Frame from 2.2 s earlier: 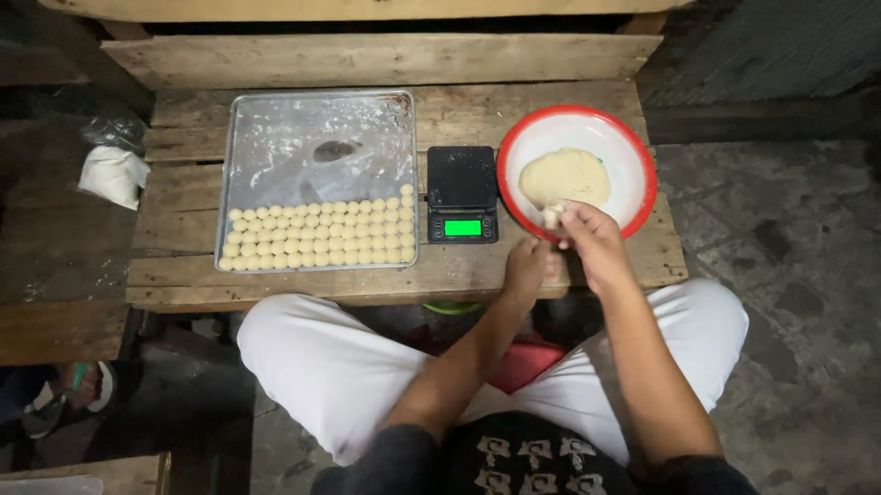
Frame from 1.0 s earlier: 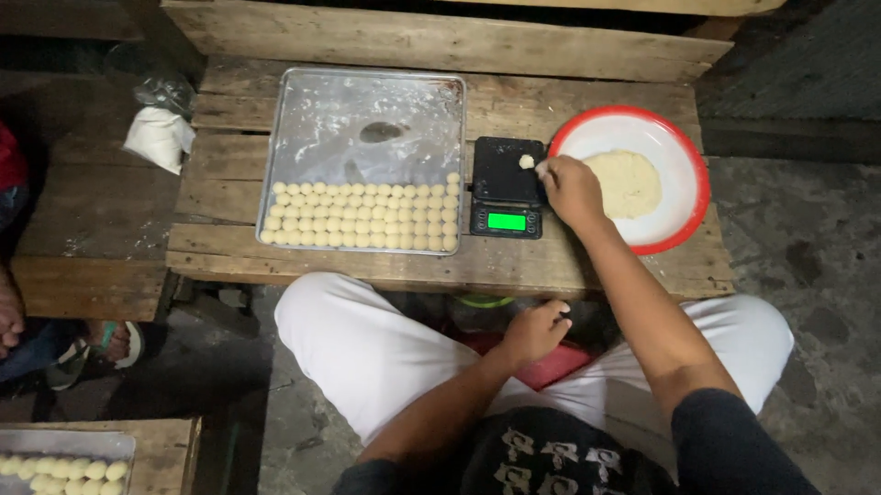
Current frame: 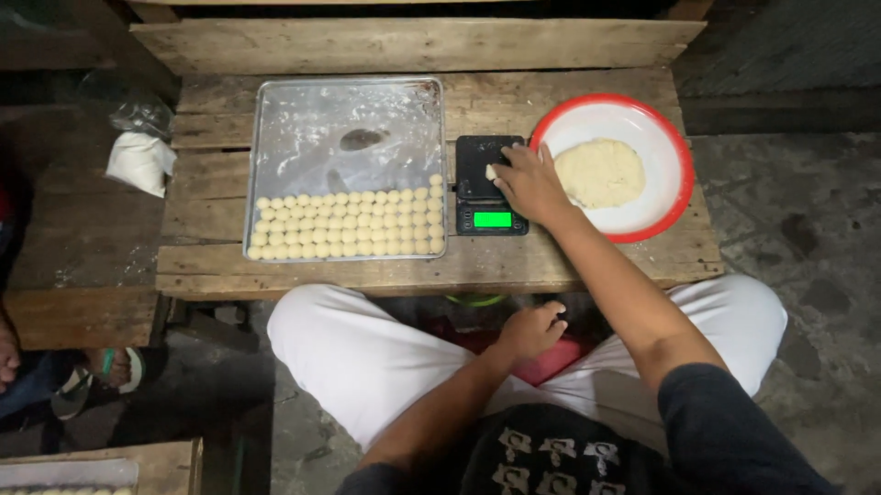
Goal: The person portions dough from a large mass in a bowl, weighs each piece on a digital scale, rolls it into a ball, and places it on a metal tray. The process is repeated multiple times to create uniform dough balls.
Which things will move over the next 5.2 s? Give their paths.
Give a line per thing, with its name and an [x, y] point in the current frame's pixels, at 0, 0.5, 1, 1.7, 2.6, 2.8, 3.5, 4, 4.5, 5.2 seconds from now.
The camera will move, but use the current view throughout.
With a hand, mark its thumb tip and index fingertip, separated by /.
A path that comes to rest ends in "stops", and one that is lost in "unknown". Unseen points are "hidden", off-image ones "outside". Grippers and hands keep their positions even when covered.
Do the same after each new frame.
left hand: [563, 323]/[563, 309] [562, 324]/[561, 310] [563, 325]/[562, 310] [564, 330]/[566, 319] [557, 336]/[562, 324] [551, 339]/[564, 332] [556, 337]/[563, 327] [548, 336]/[555, 329] [546, 334]/[558, 328] [553, 333]/[560, 317]
right hand: [497, 180]/[499, 172] [545, 187]/[556, 182] [580, 190]/[584, 190] [511, 171]/[507, 171] [576, 201]/[580, 187] [570, 191]/[577, 186] [543, 163]/[545, 165] [494, 177]/[496, 180] [516, 173]/[516, 172] [583, 206]/[587, 201]

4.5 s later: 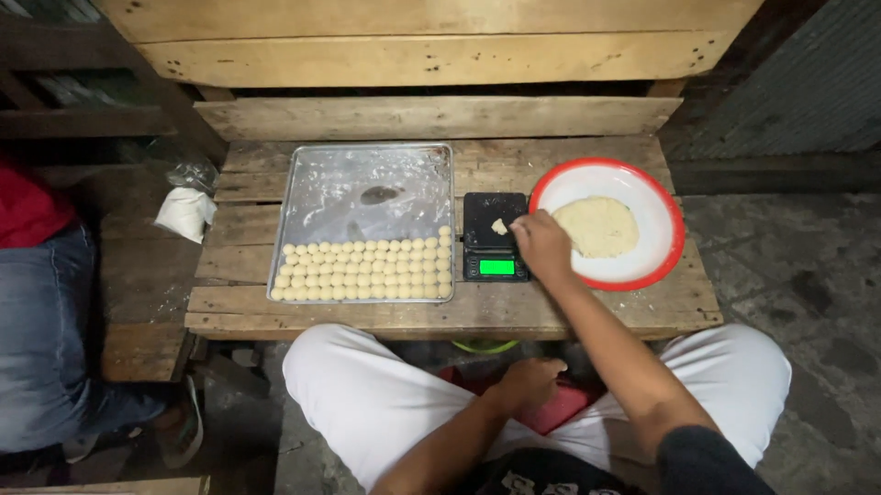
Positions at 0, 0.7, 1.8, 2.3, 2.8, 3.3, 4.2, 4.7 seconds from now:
right hand: [518, 225]/[518, 225] [584, 257]/[587, 252] [504, 227]/[508, 224] [581, 247]/[581, 244] [588, 250]/[594, 251] [593, 249]/[595, 249] [507, 226]/[508, 222] [519, 214]/[527, 217]

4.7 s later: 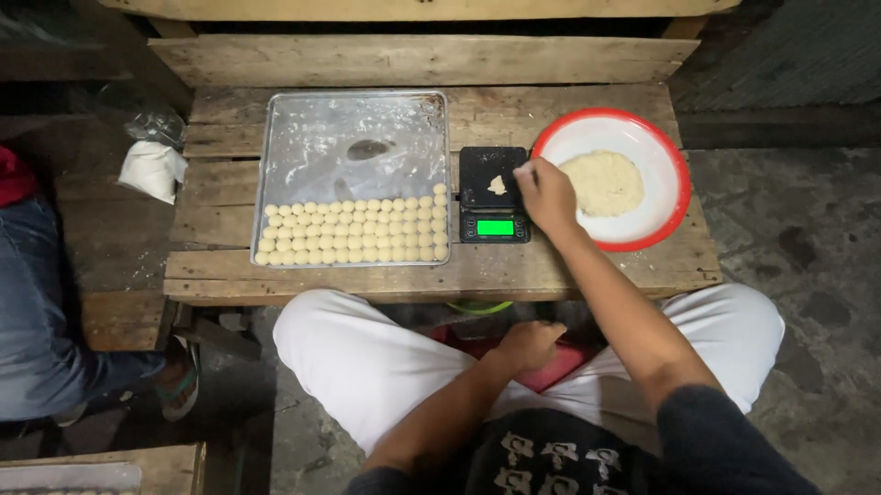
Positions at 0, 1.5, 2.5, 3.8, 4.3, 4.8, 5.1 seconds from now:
left hand: [555, 345]/[564, 335] [498, 189]/[494, 184] [573, 364]/[546, 291] [525, 316]/[539, 300] [534, 373]/[536, 307] [546, 318]/[576, 317] [528, 331]/[555, 288]
right hand: [518, 172]/[526, 175] [605, 262]/[601, 270] [561, 408]/[573, 300] [526, 335]/[554, 270] [519, 324]/[553, 272] [527, 328]/[554, 288] [560, 366]/[576, 288]

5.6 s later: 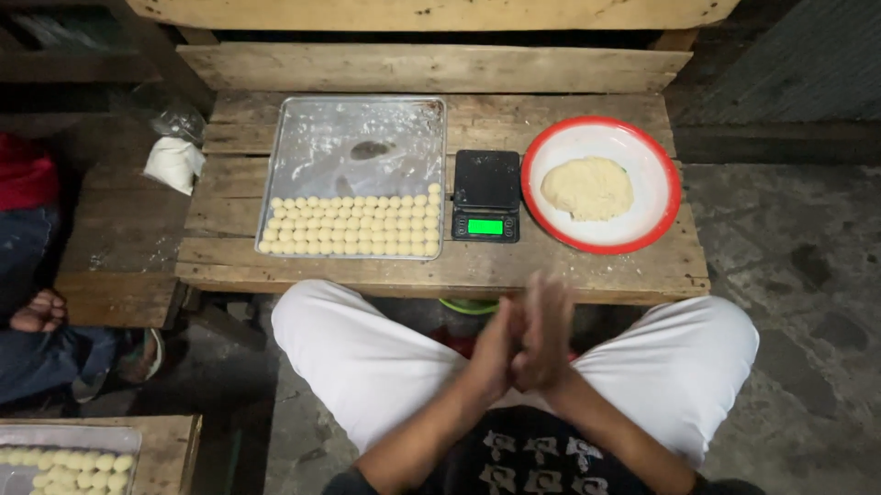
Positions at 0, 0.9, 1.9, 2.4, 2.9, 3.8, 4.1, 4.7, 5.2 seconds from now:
small dough piece: hidden [452, 289] [432, 223] [423, 193] stops
left hand: [517, 310]/[546, 297] [449, 272]/[462, 270] [434, 192]/[430, 189] [666, 480]/[703, 483] unknown
right hand: [528, 355]/[548, 276] [555, 308]/[574, 264] [561, 268]/[572, 248] [569, 226]/[577, 207] [570, 218]/[572, 201] [570, 211]/[571, 207] [568, 223]/[566, 216] [590, 212]/[597, 206] [570, 224]/[570, 219]

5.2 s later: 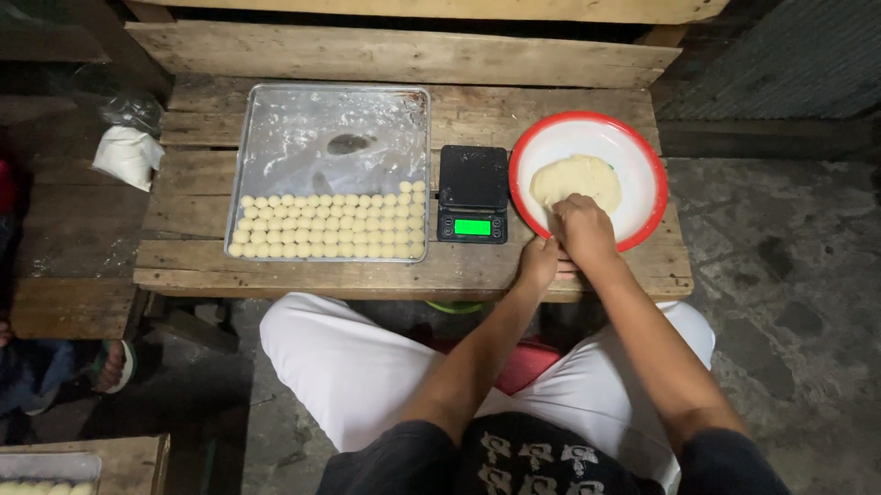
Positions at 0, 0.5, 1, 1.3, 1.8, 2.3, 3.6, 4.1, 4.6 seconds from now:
small dough piece: hidden [564, 192] [489, 180] [467, 185] stops
left hand: [557, 234]/[560, 234] [558, 237]/[562, 238] [522, 330]/[523, 328] [509, 308]/[507, 304] [518, 319]/[516, 311] [513, 322]/[507, 321] [515, 323]/[514, 309] stops
right hand: [557, 221]/[558, 216] [554, 202]/[557, 193] [490, 187]/[493, 161] [475, 179]/[476, 168] [569, 224]/[572, 211] [572, 234]/[583, 216] [566, 184]/[565, 191] [491, 191]/[487, 169] [471, 188]/[476, 179]

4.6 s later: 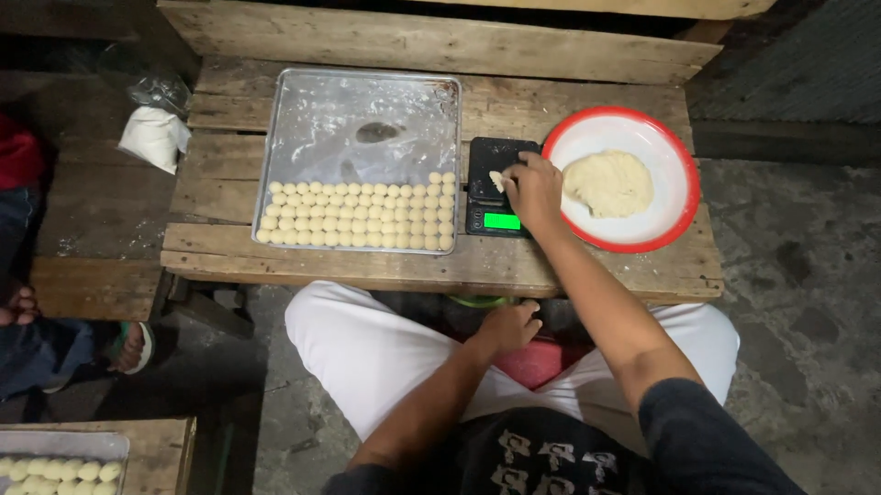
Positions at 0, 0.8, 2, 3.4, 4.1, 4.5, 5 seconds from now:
tiny dough scrap: hidden hidden hidden hidden [587, 170] [557, 219] [553, 255]
left hand: [541, 323]/[539, 308] [543, 327]/[541, 312] [500, 178]/[495, 155] [547, 310]/[542, 314] [542, 310]/[543, 306] [536, 255]/[533, 242] [539, 261]/[538, 258]
right hand: [501, 181]/[507, 171] [621, 251]/[632, 259] [644, 244]/[649, 237] [630, 203]/[635, 200] [597, 173]/[588, 174] [560, 219]/[562, 221] [559, 252]/[558, 250]

